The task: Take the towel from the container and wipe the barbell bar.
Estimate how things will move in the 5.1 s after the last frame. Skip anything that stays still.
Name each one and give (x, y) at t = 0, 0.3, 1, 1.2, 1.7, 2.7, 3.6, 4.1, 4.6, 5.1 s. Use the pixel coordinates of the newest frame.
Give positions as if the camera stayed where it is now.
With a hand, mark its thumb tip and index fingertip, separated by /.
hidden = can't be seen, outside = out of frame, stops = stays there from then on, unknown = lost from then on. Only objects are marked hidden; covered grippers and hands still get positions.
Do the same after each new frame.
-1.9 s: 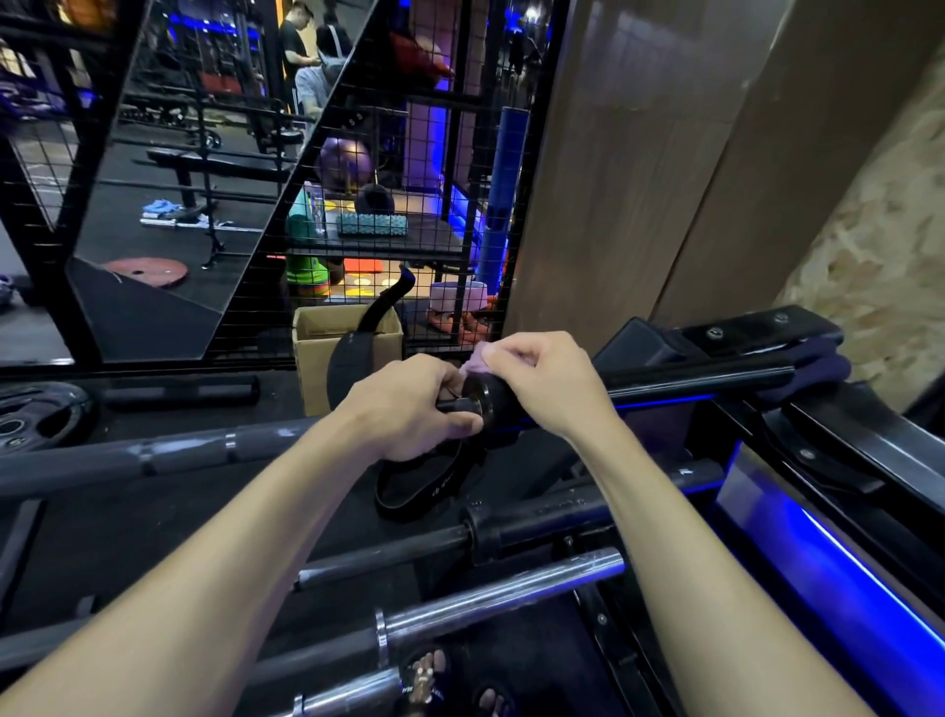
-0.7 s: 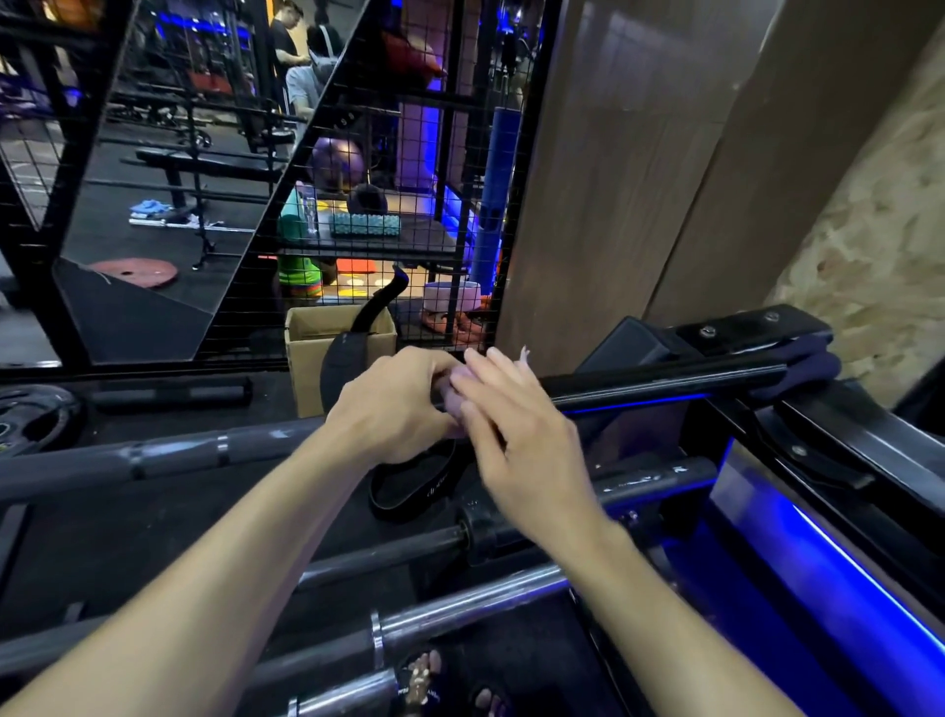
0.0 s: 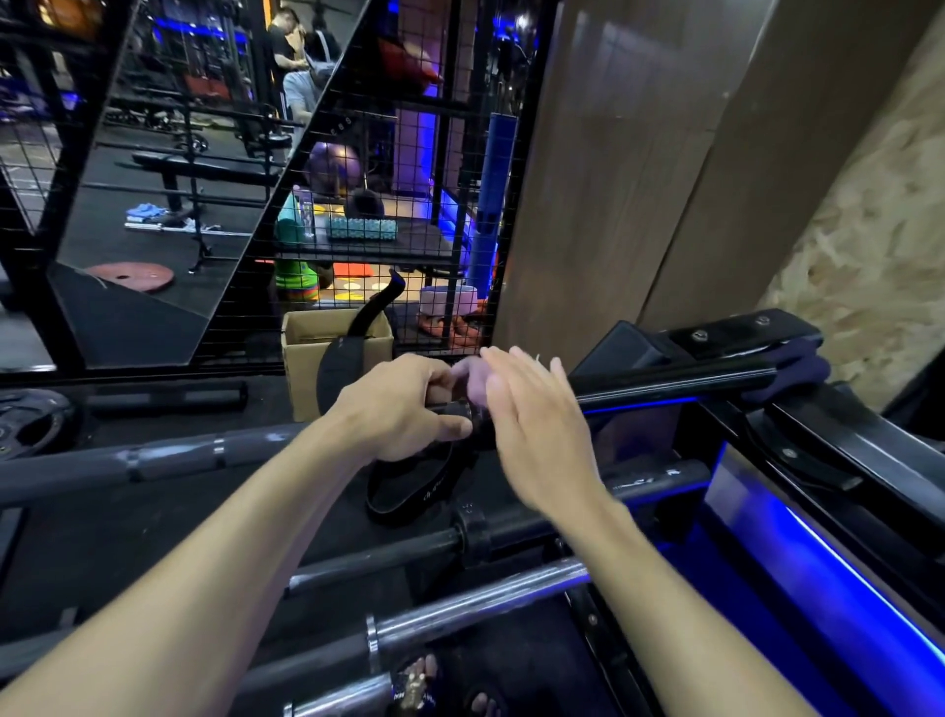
small purple towel: (475, 375) (467, 385) (474, 376) (481, 394) (494, 412) (502, 388) (549, 451) (526, 462) (485, 534) (503, 413)
left hand: (476, 431)/(463, 405) (474, 429)/(464, 402) (476, 427)/(465, 402) (474, 432)/(466, 391) (478, 432)/(465, 387) (474, 423)/(451, 421) (469, 408)/(465, 380) (468, 406)/(472, 373) (466, 402)/(457, 365) (464, 407)/(478, 375)
right hand: (502, 379)/(478, 360) (488, 401)/(466, 367) (489, 375)/(474, 347) (483, 440)/(487, 376) (478, 476)/(487, 399) (499, 397)/(471, 367) (577, 433)/(559, 406) (553, 463)/(529, 429) (513, 507)/(487, 492) (498, 447)/(478, 425)

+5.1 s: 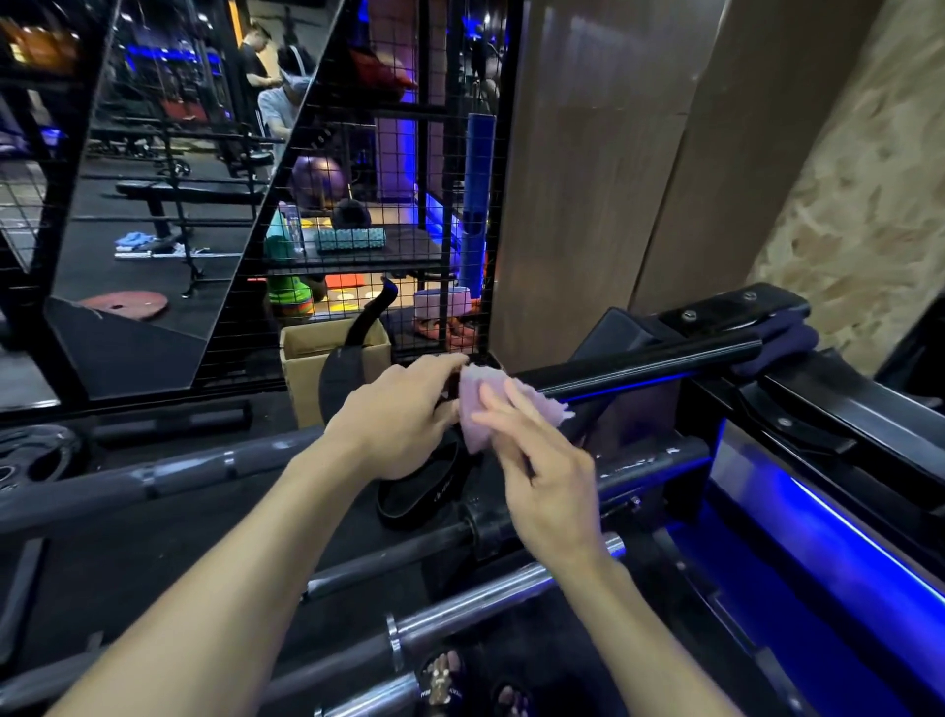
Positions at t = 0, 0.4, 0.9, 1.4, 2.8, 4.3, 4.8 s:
small purple towel: (499, 404) (554, 395) (486, 386) (492, 435) (470, 380) (653, 352) (672, 350)
left hand: (462, 401)/(473, 370) (461, 394)/(476, 358) (467, 401)/(470, 377) (467, 396)/(461, 392) (459, 399)/(469, 398) (478, 355)/(468, 364) (499, 358)/(496, 348)
right hand: (497, 437)/(477, 417) (599, 382)/(571, 361) (508, 387)/(481, 376) (520, 480)/(490, 443) (481, 397)/(463, 363) (624, 361)/(590, 352) (654, 353)/(624, 334)

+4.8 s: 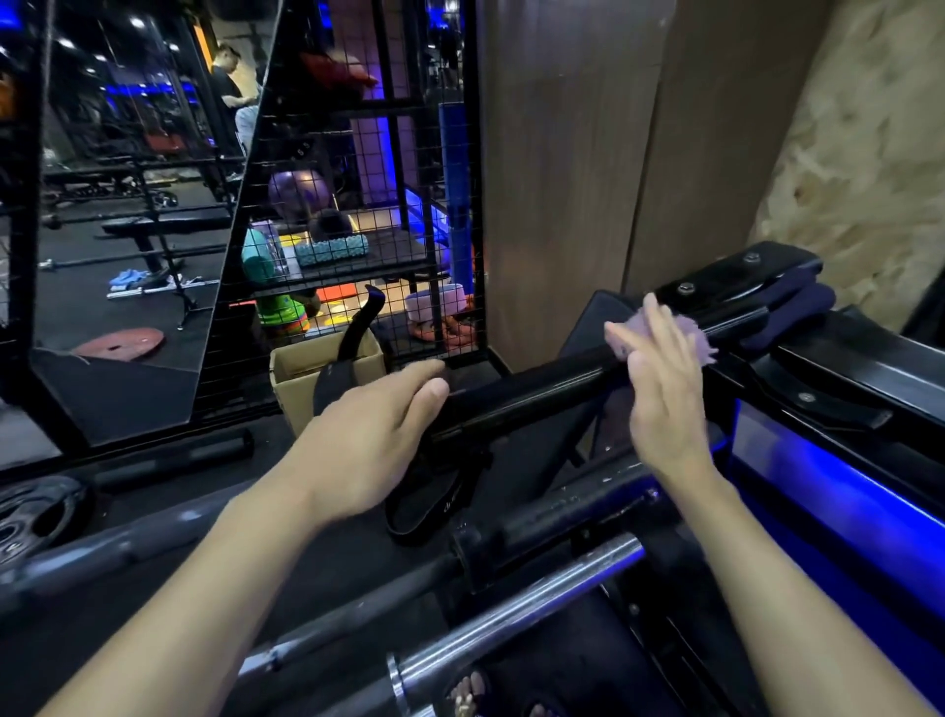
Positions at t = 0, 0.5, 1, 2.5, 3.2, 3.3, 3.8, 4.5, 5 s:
small purple towel: (661, 337) (635, 354) (619, 360) (622, 327) (687, 315) (604, 343) (627, 324) (635, 346) (650, 334)
left hand: (446, 377)/(452, 361) (459, 386)/(455, 392) (466, 397)/(460, 397) (519, 397)/(517, 382) (572, 400)/(546, 388) (569, 396)/(534, 391) (558, 405)/(538, 388) (585, 404)/(551, 372) (601, 403)/(582, 358)
right hand: (640, 344)/(605, 324) (612, 379)/(606, 334) (550, 394)/(566, 340) (609, 367)/(580, 342) (667, 335)/(637, 315) (590, 402)/(565, 360) (632, 364)/(594, 342) (601, 420)/(596, 358) (628, 397)/(623, 337)

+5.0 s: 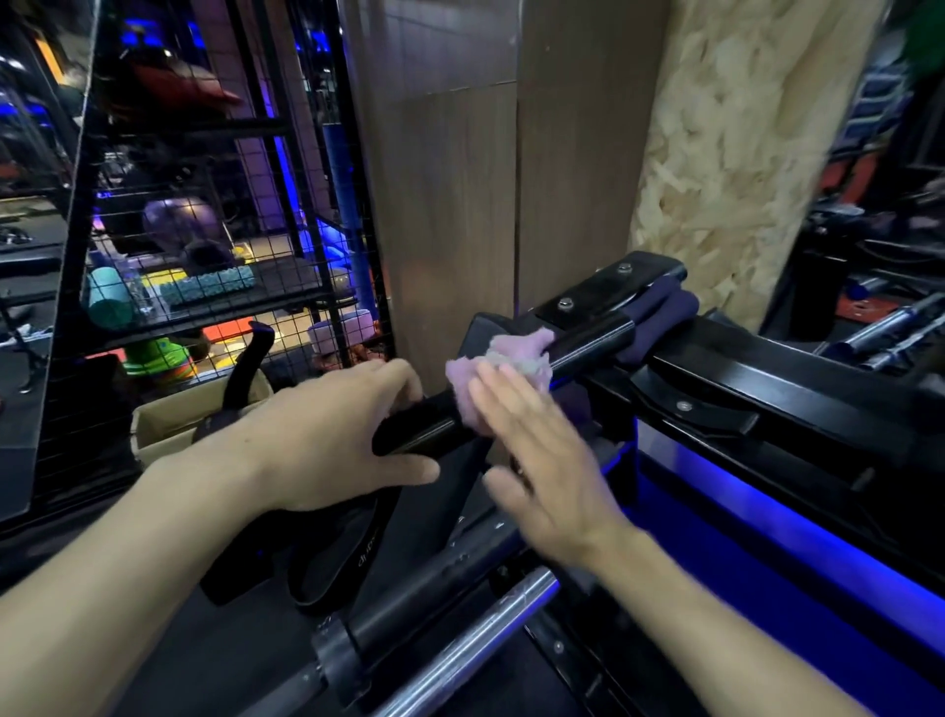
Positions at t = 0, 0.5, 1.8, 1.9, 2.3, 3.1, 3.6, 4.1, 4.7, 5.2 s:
small purple towel: (502, 371) (561, 317) (457, 387) (570, 320) (492, 356) (449, 400) (400, 418) (336, 454) (429, 396) (344, 463)
left hand: (447, 465)/(428, 408) (428, 420)/(421, 414) (413, 496)/(393, 417) (419, 506)/(396, 422) (412, 479)/(388, 423) (396, 440)/(362, 456) (309, 536)/(317, 450) (235, 546)/(223, 470) (269, 602)/(210, 501) (208, 486)/(225, 487)
right hand: (481, 450)/(477, 376) (554, 353)/(541, 330) (468, 435)/(443, 393) (570, 359)/(535, 340) (501, 398)/(468, 365) (394, 520)/(401, 430) (360, 507)/(343, 429) (330, 542)/(303, 478) (377, 455)/(370, 446) (265, 601)/(283, 481)

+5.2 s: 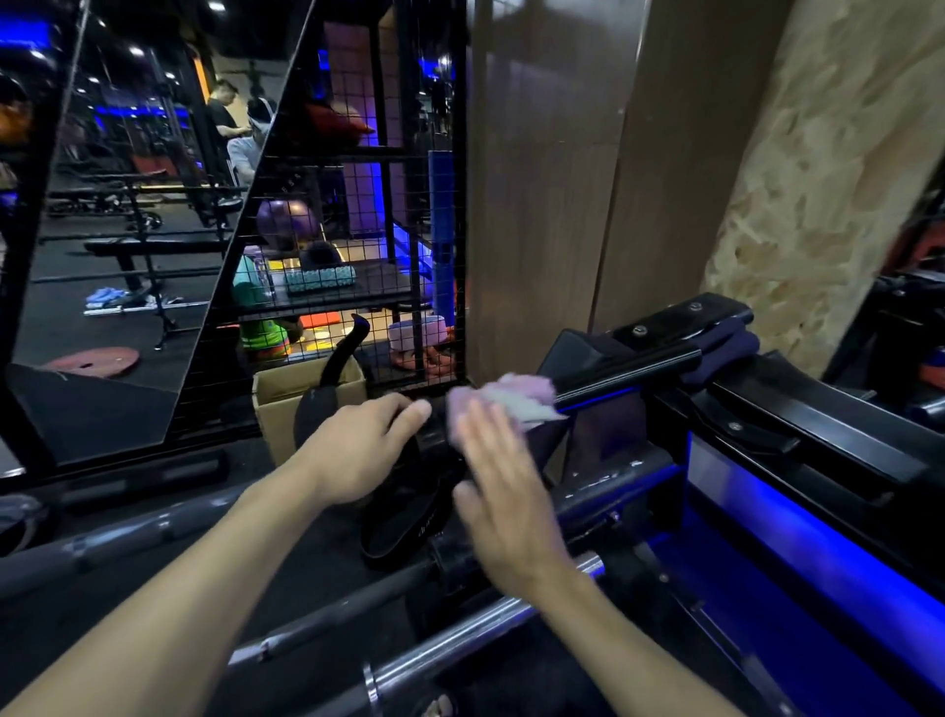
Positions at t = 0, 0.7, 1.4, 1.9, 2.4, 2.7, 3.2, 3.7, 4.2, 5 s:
small purple towel: (505, 404) (645, 353) (630, 361) (526, 574) outside hidden hidden outside outside (293, 470)
left hand: (428, 403)/(417, 413) (455, 437)/(447, 397) (459, 429)/(445, 408) (413, 508)/(404, 435) outside unknown
right hand: (457, 472)/(464, 410) (624, 370)/(613, 346) (604, 374)/(590, 365) (575, 508)/(561, 515) outside unknown

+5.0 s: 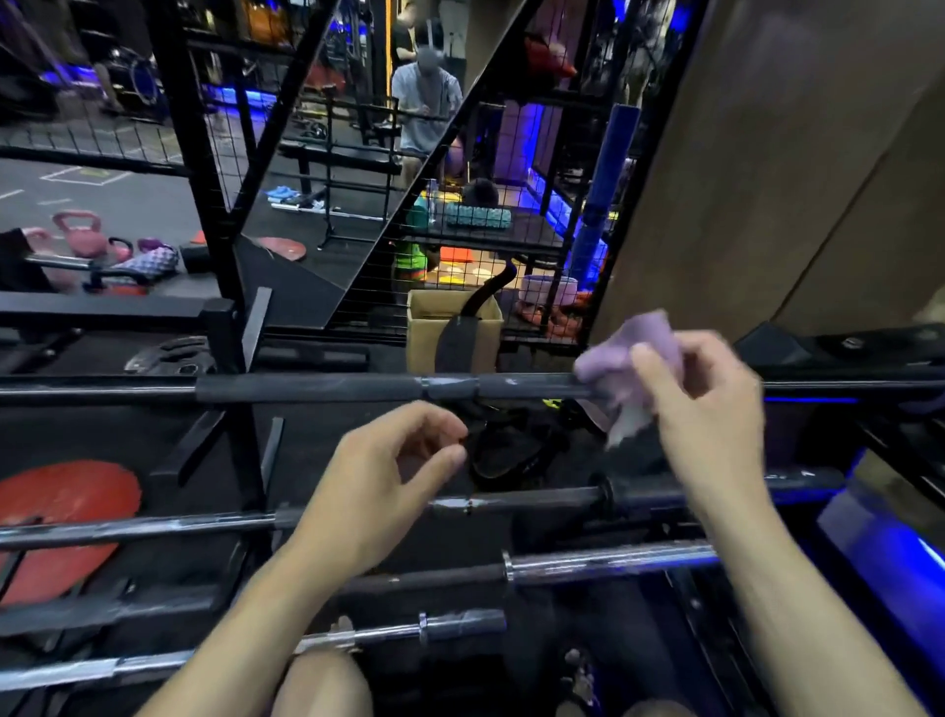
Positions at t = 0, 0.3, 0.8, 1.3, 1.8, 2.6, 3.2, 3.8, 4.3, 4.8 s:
small purple towel: (629, 370) (531, 384) (509, 388) (528, 376) (504, 381) (508, 378) (519, 371) (480, 373) (483, 368) (507, 369)
left hand: (461, 454)/(464, 442) (441, 407)/(425, 365) (432, 401)/(409, 379) (439, 397)/(417, 379) (435, 399)/(411, 376) (440, 398)/(418, 380) stops
right hand: (638, 353)/(644, 372) (521, 391)/(539, 389) (503, 364)/(511, 392) (528, 363)/(530, 382) (508, 349)/(522, 382) (515, 351)/(514, 375) (521, 345)/(517, 376) (480, 351)/(485, 371) (495, 355)/(491, 377) (526, 366)/(503, 361)

